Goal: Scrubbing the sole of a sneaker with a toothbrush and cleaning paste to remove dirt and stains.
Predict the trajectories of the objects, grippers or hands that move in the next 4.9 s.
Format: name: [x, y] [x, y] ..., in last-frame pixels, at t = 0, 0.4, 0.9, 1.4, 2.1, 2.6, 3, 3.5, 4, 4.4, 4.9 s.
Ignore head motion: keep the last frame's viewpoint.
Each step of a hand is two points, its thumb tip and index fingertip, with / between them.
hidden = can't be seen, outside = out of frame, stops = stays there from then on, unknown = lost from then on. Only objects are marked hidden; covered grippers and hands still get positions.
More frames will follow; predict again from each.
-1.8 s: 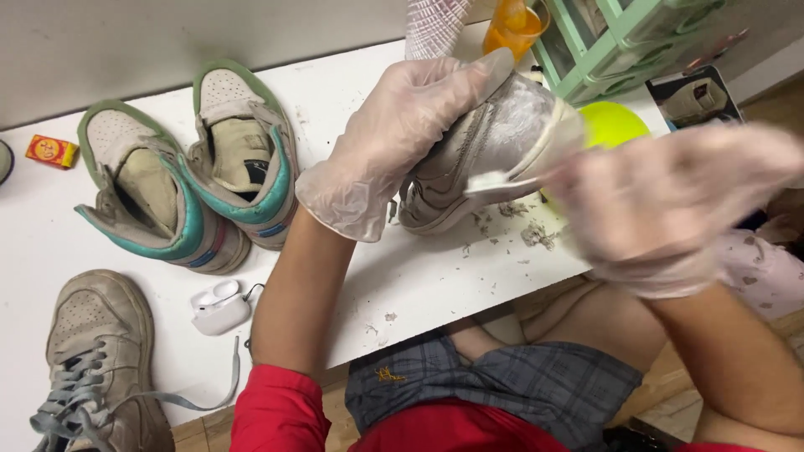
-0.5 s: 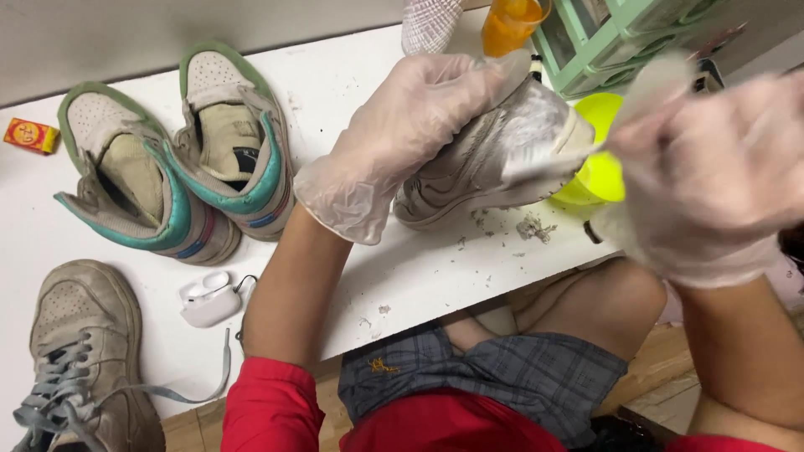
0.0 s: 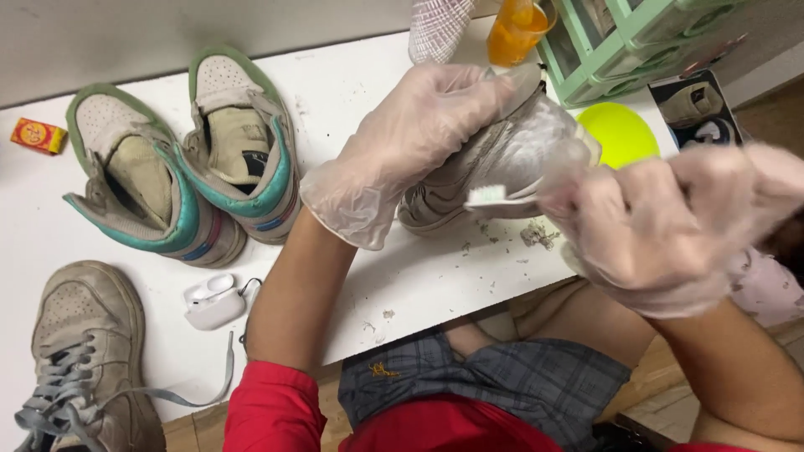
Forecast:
grey low-top sneaker: [500, 157] [496, 165] [484, 171] [500, 177] [507, 188] [493, 221] [487, 223] [490, 236] [484, 233] [482, 240] [476, 236]
white toothbrush: [518, 198] [546, 200] [521, 187] [579, 206] [578, 198] [513, 219] [528, 253] [564, 203] [530, 260] [559, 262] [553, 213]
left hand: [536, 72]/[493, 124] [533, 69]/[500, 126] [529, 75]/[475, 130] [547, 84]/[500, 138] [559, 100]/[527, 158] [562, 134]/[499, 180] [569, 149]/[493, 186] [569, 161]/[485, 194] [563, 165]/[482, 198] [558, 178]/[479, 203] [548, 173]/[497, 208]
right hand: [627, 150]/[633, 220] [615, 173]/[647, 205] [637, 136]/[638, 194] outside/[794, 220] [683, 117]/[704, 175] [615, 133]/[654, 174] [592, 141]/[641, 223] [704, 143]/[681, 189] [644, 174]/[649, 227] [657, 187]/[649, 239] [652, 156]/[649, 212]

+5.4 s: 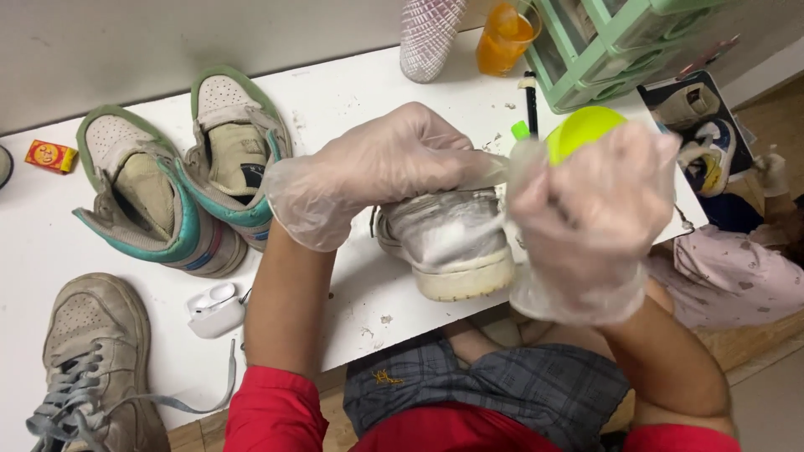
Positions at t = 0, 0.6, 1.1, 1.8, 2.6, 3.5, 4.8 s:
grey low-top sneaker: [448, 234] [444, 238] [434, 237] [394, 224] [367, 206] [375, 202] [371, 214]
white toothbrush: [484, 227] [530, 201] [487, 255] [461, 234] [443, 207] [448, 210] [429, 222]
left hand: [509, 169]/[454, 201] [513, 171]/[437, 189] [492, 180]/[417, 186] [428, 161]/[361, 161] [451, 86]/[406, 141] [457, 72]/[433, 133] [466, 84]/[468, 112]
right hand: [571, 145]/[574, 209] [615, 134]/[618, 196] [543, 162]/[554, 221] [476, 146]/[511, 201] [480, 126]/[496, 183] [491, 137]/[500, 182] [508, 129]/[517, 174]

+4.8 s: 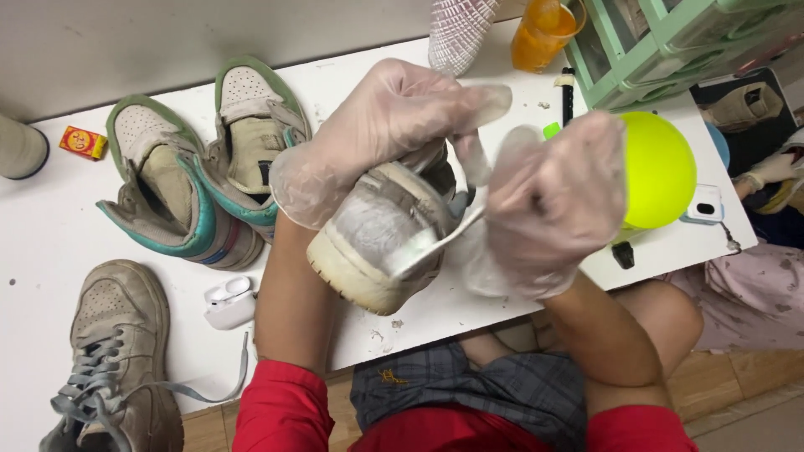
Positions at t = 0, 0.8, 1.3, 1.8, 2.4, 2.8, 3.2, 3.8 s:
grey low-top sneaker: [383, 230] [380, 234] [371, 243] [376, 241] [371, 235] [374, 239] [364, 255] [372, 252]
white toothbrush: [446, 239] [437, 275] [437, 265] [458, 265] [473, 255] [471, 251] [426, 292] [449, 283]
left hand: [495, 96]/[496, 123] [501, 104]/[459, 156] [503, 119]/[458, 181] [499, 123]/[467, 177] [483, 112]/[462, 171] [495, 121]/[464, 182] [498, 161]/[463, 199] [516, 156]/[460, 200]
right hand: [541, 144]/[547, 194] [504, 156]/[509, 229] [545, 169]/[532, 225] [516, 156]/[541, 215] [575, 196]/[552, 221] [574, 182]/[554, 224] [507, 210]/[522, 244] [556, 233]/[554, 253]

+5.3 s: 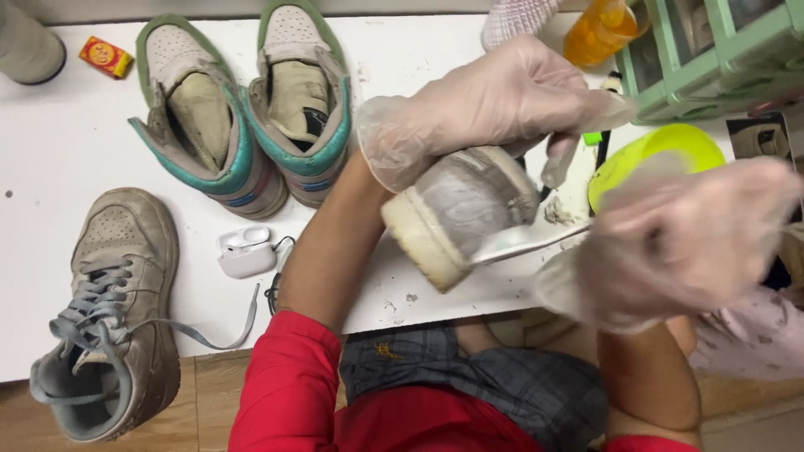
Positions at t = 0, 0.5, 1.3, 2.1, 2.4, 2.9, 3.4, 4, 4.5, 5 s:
grey low-top sneaker: [462, 210] [493, 226] [594, 243] [494, 248] [483, 239] [465, 247] [471, 279] [536, 238] [548, 216] [543, 206]
white toothbrush: [540, 242] [561, 273] [583, 300] [513, 338] [529, 323] [545, 315] [566, 314] [568, 314] [548, 301] [545, 295]
left hand: [627, 112]/[551, 161] [653, 120]/[575, 173] [646, 60]/[608, 187] [567, 332]/[503, 309] [574, 296]/[515, 312] [625, 278]/[538, 269] [578, 264]/[517, 269] [530, 234]/[516, 261] [541, 202]/[541, 223] [558, 206]/[556, 181]
right hand: [685, 218]/[660, 252] [706, 208]/[690, 271] [594, 305]/[573, 324] [510, 336]/[522, 335] [525, 337]/[535, 322] [537, 327]/[525, 319] [568, 319]/[557, 332] [587, 313]/[587, 332] [581, 285]/[588, 324] [581, 297]/[586, 314]

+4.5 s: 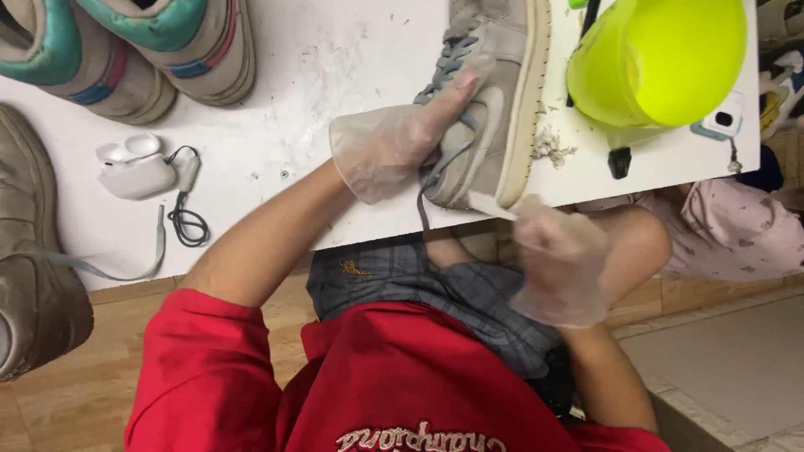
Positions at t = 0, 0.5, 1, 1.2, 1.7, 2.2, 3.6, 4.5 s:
grey low-top sneaker: [490, 98] [485, 84] [491, 82] [494, 69] [493, 84] [493, 99] [495, 102] [498, 80]
white toothbrush: [502, 211] [499, 204] [501, 191] [530, 168] [515, 210] [488, 205] [496, 197] [486, 194]
left hand: [472, 73]/[487, 111] [493, 76]/[510, 52] [505, 76]/[521, 47] [503, 75]/[519, 45] [500, 77]/[514, 54] [486, 83]/[503, 118] [488, 83]/[504, 99] [543, 59]/[498, 112]
right hand: [539, 190]/[545, 234] [538, 203]/[544, 223] [543, 182]/[541, 184] [547, 192]/[558, 214] [544, 193]/[550, 238] [543, 193]/[534, 241] [547, 185]/[535, 194] [511, 219]/[519, 250]

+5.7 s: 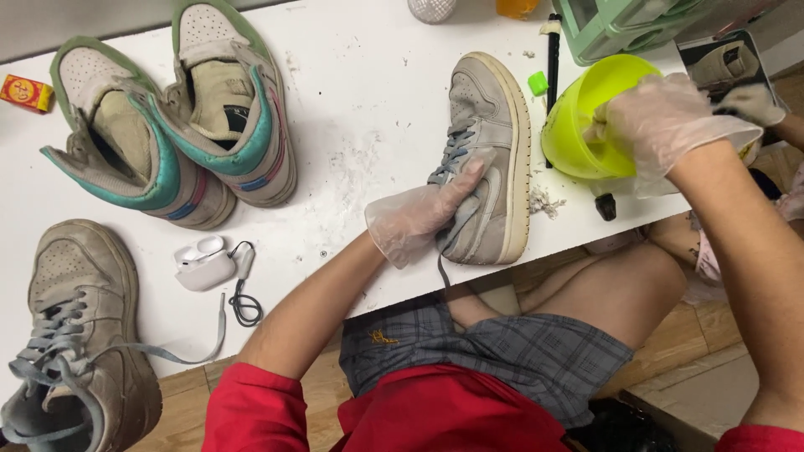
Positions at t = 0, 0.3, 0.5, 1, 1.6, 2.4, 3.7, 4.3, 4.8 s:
grey low-top sneaker: [487, 159] [487, 156] [486, 156] [488, 157] [486, 156] [478, 147] [479, 140] [474, 149] [475, 161]
white toothbrush: [595, 132] [594, 133] [597, 134] [616, 135] [641, 137] [502, 225] [503, 228] [506, 247] [486, 235]
left hand: [482, 158]/[492, 154] [482, 157]/[488, 163] [480, 158]/[494, 154] [482, 159]/[494, 153] [481, 157]/[492, 159] [460, 128]/[489, 168] [485, 113]/[489, 166] [457, 134]/[488, 175] [454, 136]/[487, 166]
right hand: [587, 150]/[615, 142] [590, 150]/[608, 137] [592, 153]/[612, 134] [613, 130]/[627, 134] [651, 115]/[693, 140] [517, 236]/[527, 253] [509, 261]/[507, 284] [528, 255]/[515, 254] [515, 246]/[501, 245]

